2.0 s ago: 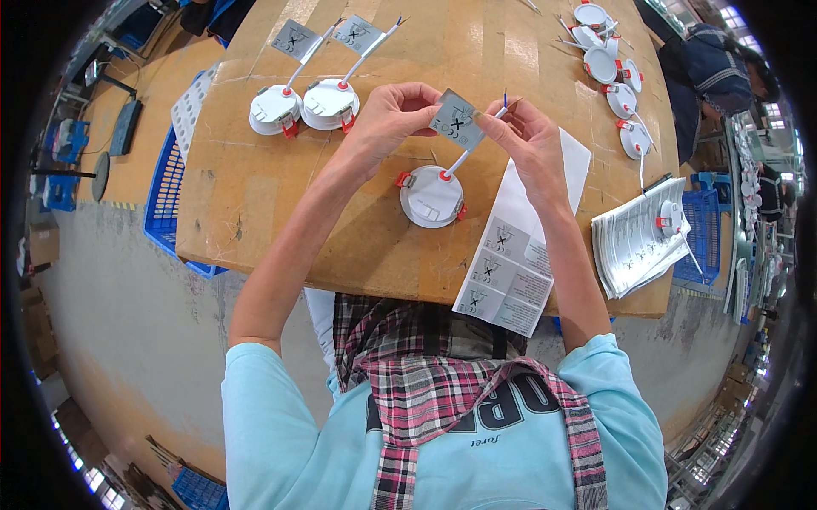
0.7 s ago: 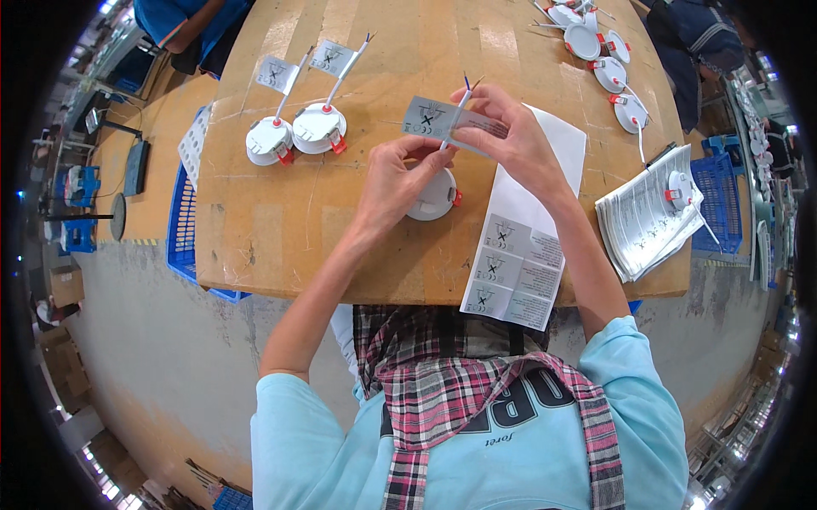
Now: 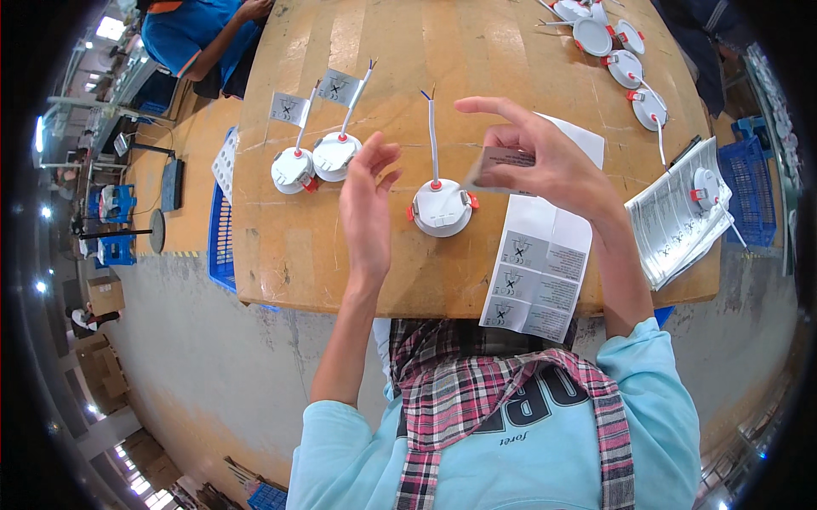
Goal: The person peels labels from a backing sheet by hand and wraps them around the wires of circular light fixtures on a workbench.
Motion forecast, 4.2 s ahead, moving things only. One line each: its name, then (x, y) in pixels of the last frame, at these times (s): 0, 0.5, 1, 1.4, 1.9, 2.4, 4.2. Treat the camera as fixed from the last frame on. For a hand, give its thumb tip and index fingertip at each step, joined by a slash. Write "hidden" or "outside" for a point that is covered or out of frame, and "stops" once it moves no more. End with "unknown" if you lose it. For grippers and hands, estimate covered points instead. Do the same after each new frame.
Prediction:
silver printed label: (498, 166) (426, 179) (438, 142) (436, 141) (438, 139) (446, 141) (471, 152)
left hand: (378, 167)/(392, 137) (431, 188)/(428, 183) (419, 144)/(421, 139) (416, 142)/(416, 138) (418, 140)/(419, 136) (423, 139)/(429, 133) (425, 150)/(438, 125)
right hand: (483, 186)/(460, 112) (467, 178)/(461, 116) (465, 144)/(463, 138) (460, 140)/(456, 128) (461, 137)/(458, 125) (461, 142)/(477, 109) (469, 129)/(486, 129)

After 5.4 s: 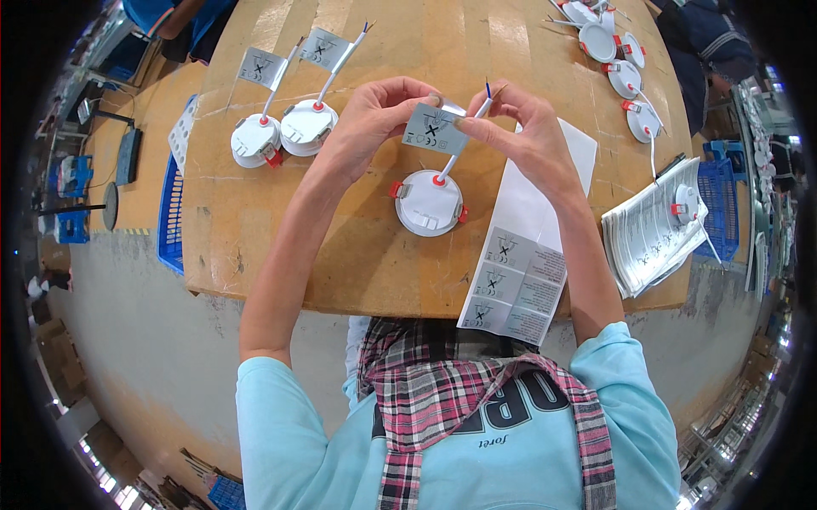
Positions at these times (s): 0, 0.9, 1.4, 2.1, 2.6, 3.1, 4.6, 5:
left hand: (434, 102)/(437, 103) (420, 94)/(424, 98) (422, 93)/(425, 97) (414, 85)/(424, 99) (419, 97)/(421, 105) (415, 91)/(426, 101) (432, 106)/(433, 110) (416, 121)/(401, 95)
right hand: (463, 128)/(474, 121) (468, 115)/(474, 114) (470, 114)/(475, 111) (469, 114)/(474, 112) (464, 114)/(467, 106) (464, 112)/(465, 111) (446, 131)/(444, 134) (450, 116)/(444, 130)

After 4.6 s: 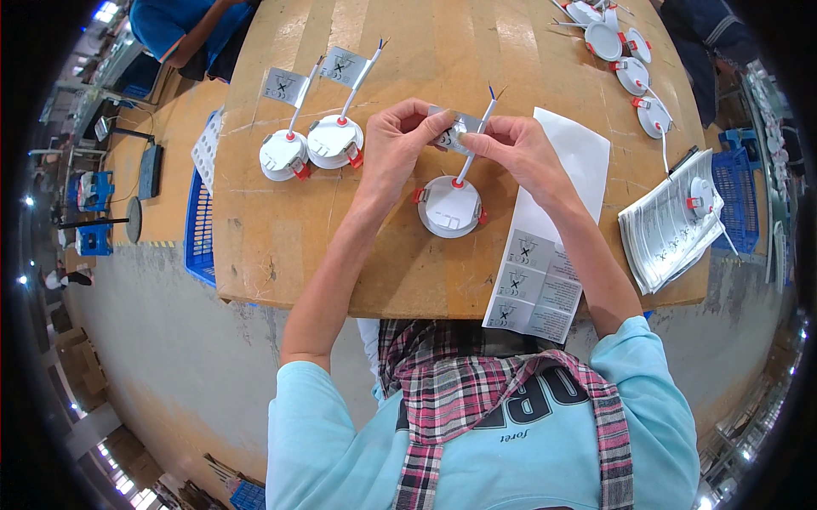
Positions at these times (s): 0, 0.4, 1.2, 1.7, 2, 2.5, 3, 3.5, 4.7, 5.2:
round white light fixture with red clips: (449, 207) (454, 207) (366, 124) (332, 111) (321, 116) stops
silver printed label: (456, 130) (453, 130) (341, 50) (314, 48) stops
round white light fixture with red clips: (652, 117) (652, 117) (644, 112) (539, 74) (452, 114) (460, 193) (465, 199) (462, 204) (425, 181) (425, 181)
silver printed label: (544, 254) (544, 254) (544, 254) (544, 254) (544, 254) (544, 254) (544, 254) (544, 254) (544, 254) (532, 242)
white label backing sheet: (549, 226) (549, 226) (549, 226) (549, 226) (549, 226) (549, 226) (549, 226) (549, 226) (537, 208) (529, 216)
left hand: (450, 116)/(452, 120) (437, 132)/(421, 107) (370, 128)/(371, 108) (352, 118)/(351, 93) (464, 132)/(448, 86) (468, 207)/(475, 180) unknown
right hand: (465, 140)/(464, 143) (468, 125)/(463, 139) (648, 113)/(645, 91) (533, 75)/(563, 78) (471, 117)/(500, 124) (488, 74)/(463, 88) (500, 80)/(485, 84) (509, 82)/(489, 85) (522, 225)/(526, 214) (515, 226)/(524, 215)

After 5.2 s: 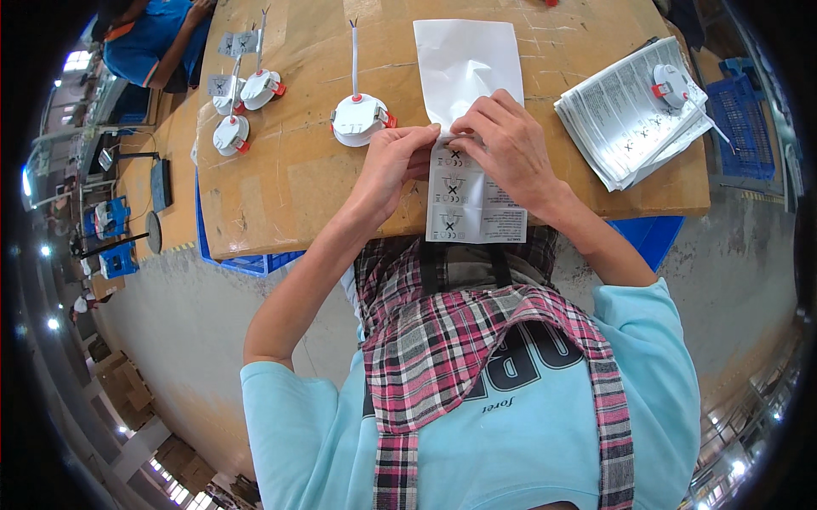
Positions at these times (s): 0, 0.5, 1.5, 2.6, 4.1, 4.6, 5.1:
silver printed label: (475, 154) (469, 150) (539, 109) (425, 69) (381, 66) stops
white label backing sheet: (472, 131) (478, 118) (479, 123) (522, 153) stops
left hand: (432, 126)/(447, 137) (433, 121)/(449, 130) (435, 121)/(424, 130) (395, 113)/(348, 87) (359, 65)/(369, 64) stops
right hand: (457, 144)/(464, 130) (461, 139)/(471, 128) (572, 89)/(568, 82) (462, 65)/(464, 66) (410, 56)/(416, 49) stops

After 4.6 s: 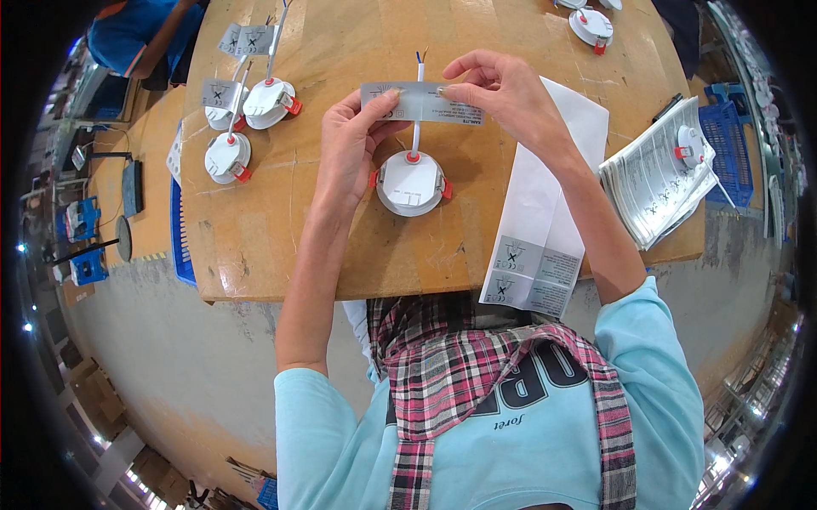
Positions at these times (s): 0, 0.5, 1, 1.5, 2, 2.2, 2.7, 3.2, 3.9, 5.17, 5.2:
round white light fixture with red clips: (410, 184) (410, 184) (416, 183) (420, 173) (434, 174) (431, 175) (434, 176) (426, 184) (430, 188) stops
silver printed label: (421, 102) (425, 102) (434, 105) (446, 95) (459, 102) (455, 99) (447, 97) (449, 110) (446, 120) (436, 102) (436, 101)
left hand: (389, 93)/(400, 93) (391, 92)/(403, 91) (398, 93)/(411, 92) (412, 139)/(376, 110) (455, 192)/(421, 147) (455, 191)/(421, 147) (457, 192)/(423, 151) (384, 102)/(406, 86) (472, 81)/(498, 102) (421, 89)/(433, 88) (420, 89)/(433, 88)
right hand: (450, 93)/(452, 81) (451, 94)/(456, 82) (452, 76)/(460, 75) (443, 82)/(455, 90) (453, 74)/(463, 91) (447, 96)/(455, 96) (443, 93)/(452, 93) (451, 100)/(462, 97) (452, 111)/(463, 105) (461, 100)/(473, 101) (461, 99)/(472, 100)

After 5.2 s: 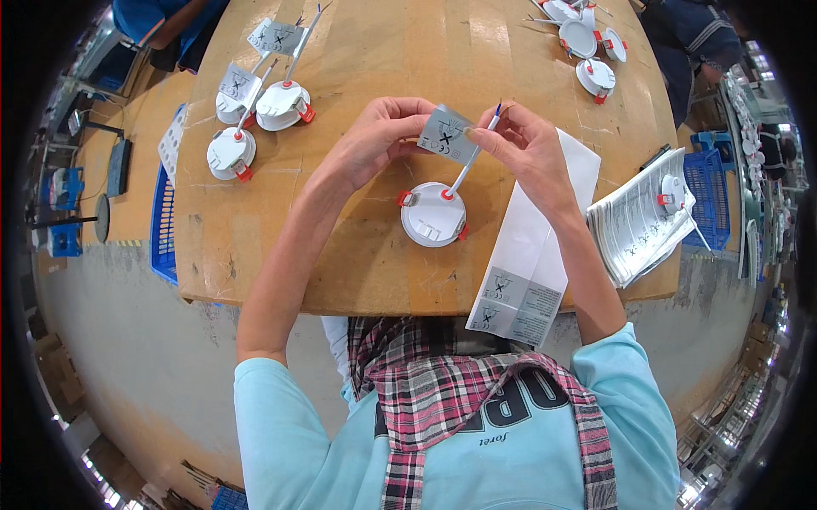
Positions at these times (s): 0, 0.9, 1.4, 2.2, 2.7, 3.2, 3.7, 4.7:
round white light fixture with red clips: (433, 214) (433, 214) (435, 213) (436, 213) (436, 210) (438, 205) stops
silver printed label: (448, 134) (454, 130) (459, 130) (457, 131) (461, 129) (461, 126) stops
left hand: (435, 120)/(445, 121) (435, 115)/(447, 118) (436, 112)/(449, 117) (447, 104)/(450, 120) (448, 113)/(449, 120) (446, 103)/(448, 111) (448, 115)/(443, 104) (440, 107)/(428, 95)
right hand: (473, 136)/(482, 137) (477, 132)/(485, 126) (478, 130)/(487, 126) (481, 131)/(489, 129) (486, 126)/(483, 121) (487, 114)/(478, 132) (488, 118)/(473, 130) (483, 116)/(480, 129)

